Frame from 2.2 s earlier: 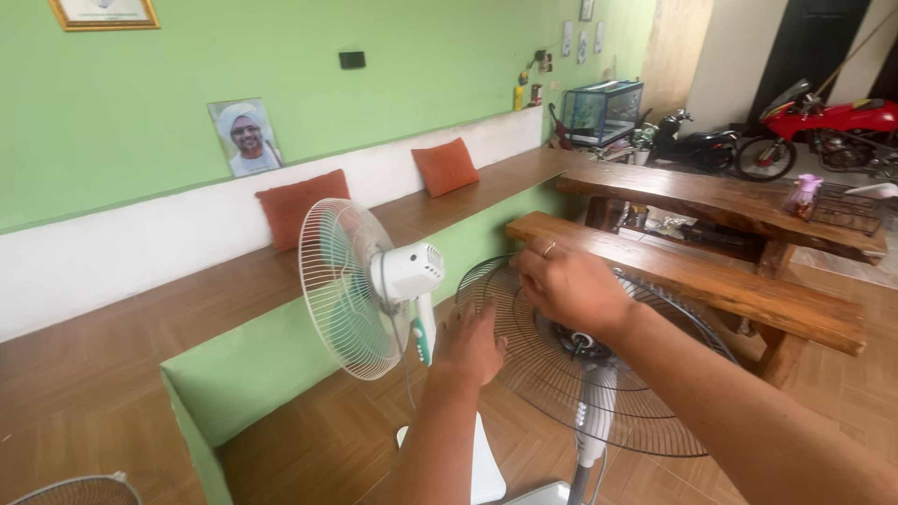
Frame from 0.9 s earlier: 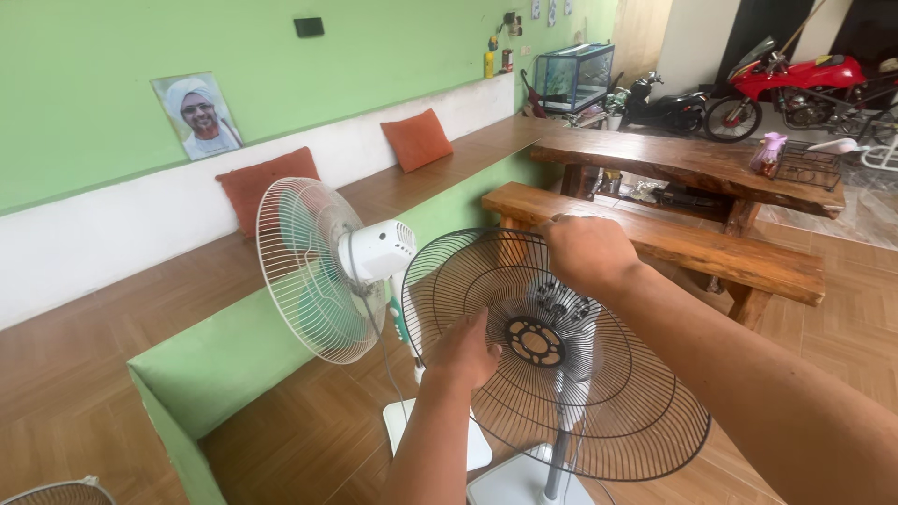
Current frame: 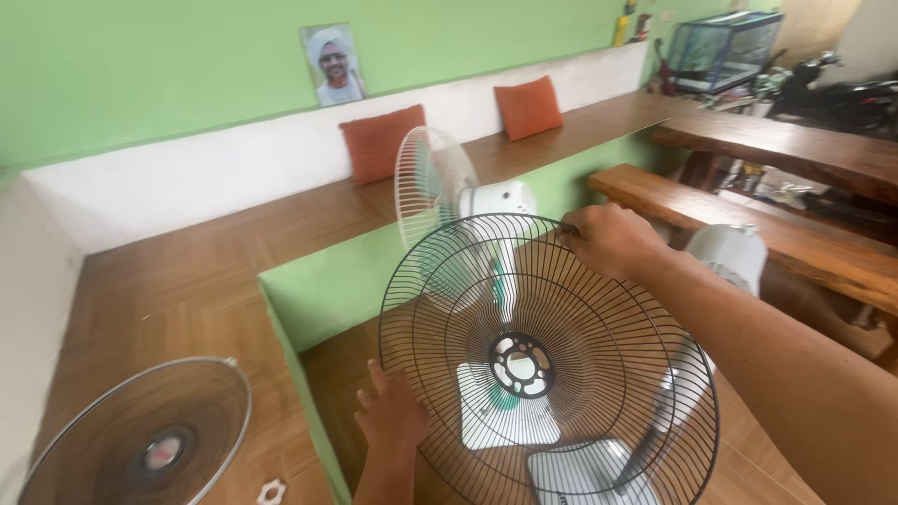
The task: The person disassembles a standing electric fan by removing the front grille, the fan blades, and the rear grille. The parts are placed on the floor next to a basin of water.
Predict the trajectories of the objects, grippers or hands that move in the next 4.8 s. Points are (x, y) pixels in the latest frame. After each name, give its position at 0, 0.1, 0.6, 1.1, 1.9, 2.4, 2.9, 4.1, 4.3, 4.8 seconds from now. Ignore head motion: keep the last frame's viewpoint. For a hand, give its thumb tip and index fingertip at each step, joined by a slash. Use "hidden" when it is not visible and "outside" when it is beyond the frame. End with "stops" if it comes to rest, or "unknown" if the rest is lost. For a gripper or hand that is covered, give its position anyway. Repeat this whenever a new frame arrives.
black wire rear fan grille: (530, 365) (515, 372) (440, 380) (404, 396) outside outside outside outside outside outside
left hand: (421, 405)/(398, 367) (404, 437)/(377, 398) (316, 477)/(285, 472) outside outside outside outside outside outside outside
right hand: (562, 238)/(569, 237) (544, 243)/(550, 243) (490, 239)/(495, 246) (439, 243)/(439, 246) (340, 352)/(331, 357) (270, 483)/(254, 490) outside outside outside outside

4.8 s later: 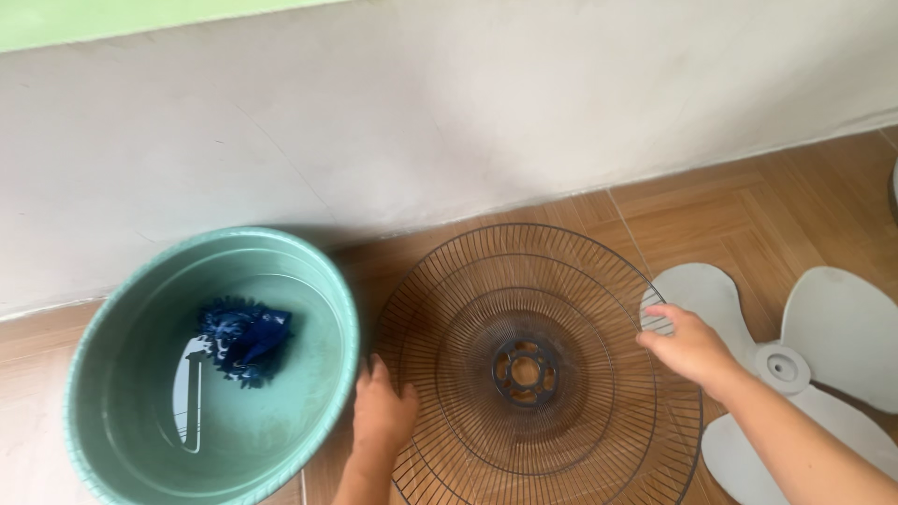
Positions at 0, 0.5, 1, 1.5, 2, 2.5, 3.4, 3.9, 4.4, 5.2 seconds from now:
black wire rear fan grille: (529, 370) (551, 393) stops
left hand: (410, 385)/(369, 354) (448, 439)/(421, 401) (434, 489)/(410, 453) (406, 495)/(386, 466) (295, 457)/(298, 432) (273, 445)/(279, 421) (301, 420)/(315, 411) (330, 397)/(334, 381) (457, 333)/(458, 323) (769, 407)/(758, 386)
right hand: (642, 339)/(649, 313) (638, 343)/(604, 309) (656, 405)/(603, 363) (577, 395)/(547, 376) (410, 406)/(393, 374) (366, 402)/(355, 379) (376, 401)/(364, 377) (403, 385)/(389, 366) (550, 333)/(533, 308) outside

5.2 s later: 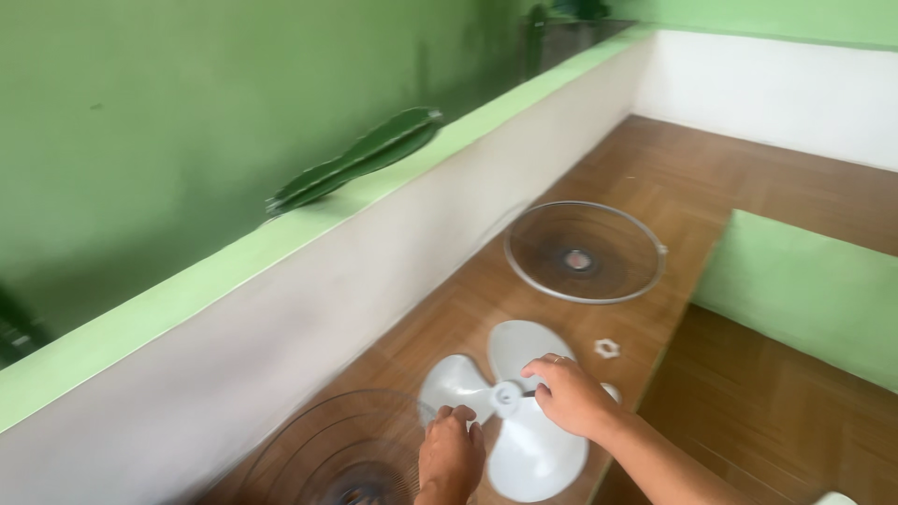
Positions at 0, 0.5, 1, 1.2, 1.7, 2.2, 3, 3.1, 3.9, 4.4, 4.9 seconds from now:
left hand: (475, 428)/(470, 419) (617, 396)/(611, 390) (728, 358)/(721, 354) (744, 339)/(744, 335) (781, 350)/(781, 345) outside/(890, 325) outside outside outside outside outside
right hand: (542, 388)/(526, 376) (713, 380)/(694, 359) (847, 367)/(831, 339) outside outside outside outside outside outside outside outside

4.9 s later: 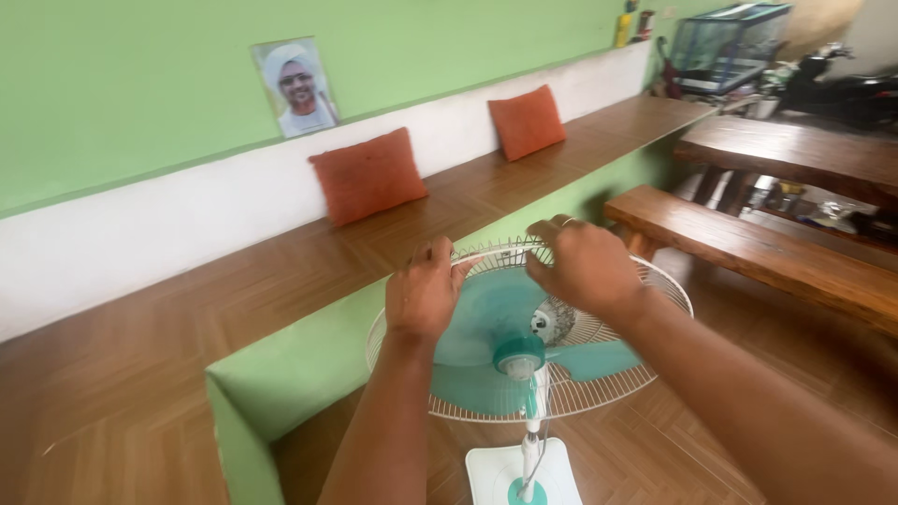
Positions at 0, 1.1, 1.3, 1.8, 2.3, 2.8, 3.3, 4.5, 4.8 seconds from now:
white standing fan with teal blades: (536, 331) (547, 317) (548, 322) (557, 313) (555, 316) (554, 316) (554, 314) stops
round pale blade cap of teal fan: (519, 366) (519, 366) (519, 366) (519, 366) (544, 349) stops
left hand: (475, 262)/(444, 260) (530, 215)/(498, 212) (537, 213)/(503, 205) (536, 254)/(514, 198) (533, 256)/(511, 208) (533, 261)/(512, 217) (534, 262)/(512, 215) (535, 260)/(516, 264) (534, 254)/(516, 261)
right hand: (533, 260)/(536, 232) (580, 240)/(586, 221) (562, 318)/(569, 301) (577, 339)/(582, 327) (550, 348)/(547, 367) (539, 346)/(561, 358) (535, 348)/(566, 356) (535, 350)/(566, 354) (538, 357)/(566, 346)

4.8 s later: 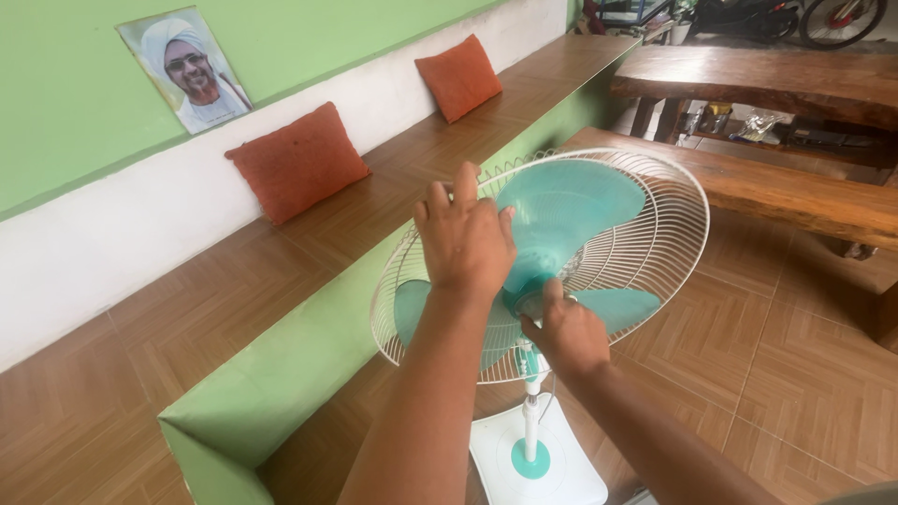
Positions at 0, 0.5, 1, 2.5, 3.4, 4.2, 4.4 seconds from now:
right hand: (525, 319)/(552, 302) (538, 318)/(550, 306) (527, 315)/(555, 296) (522, 313)/(552, 313) (532, 297)/(546, 321) (533, 288)/(538, 314) (556, 286)/(523, 310)

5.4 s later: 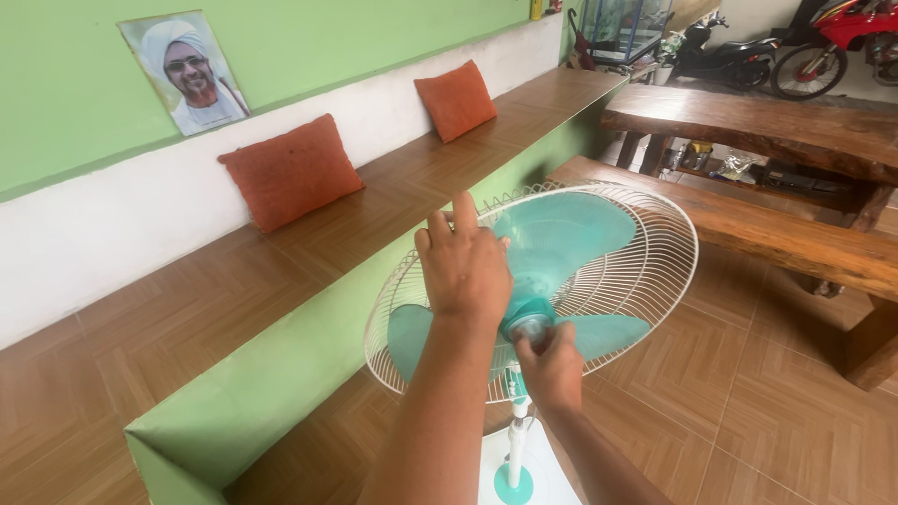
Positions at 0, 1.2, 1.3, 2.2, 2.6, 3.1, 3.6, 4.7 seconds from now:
white standing fan with teal blades: (533, 292) (532, 311) (530, 314) (525, 327) (523, 333) stops
round pale blade cap of teal fan: (530, 330) (519, 346) (517, 349) (513, 351) stops
left hand: (505, 245)/(481, 257) (500, 274)/(472, 273) (496, 278)/(468, 277) (487, 292)/(463, 289) (486, 295)/(459, 295) (488, 297)/(462, 296) (488, 296)/(462, 299) (484, 299)/(458, 303)
right hand: (517, 336)/(544, 343) (540, 346)/(508, 360) (541, 347)/(508, 362) (505, 358)/(538, 359) (525, 356)/(510, 361) (550, 365)/(526, 364) (502, 370)/(531, 365) (527, 365)/(506, 373)

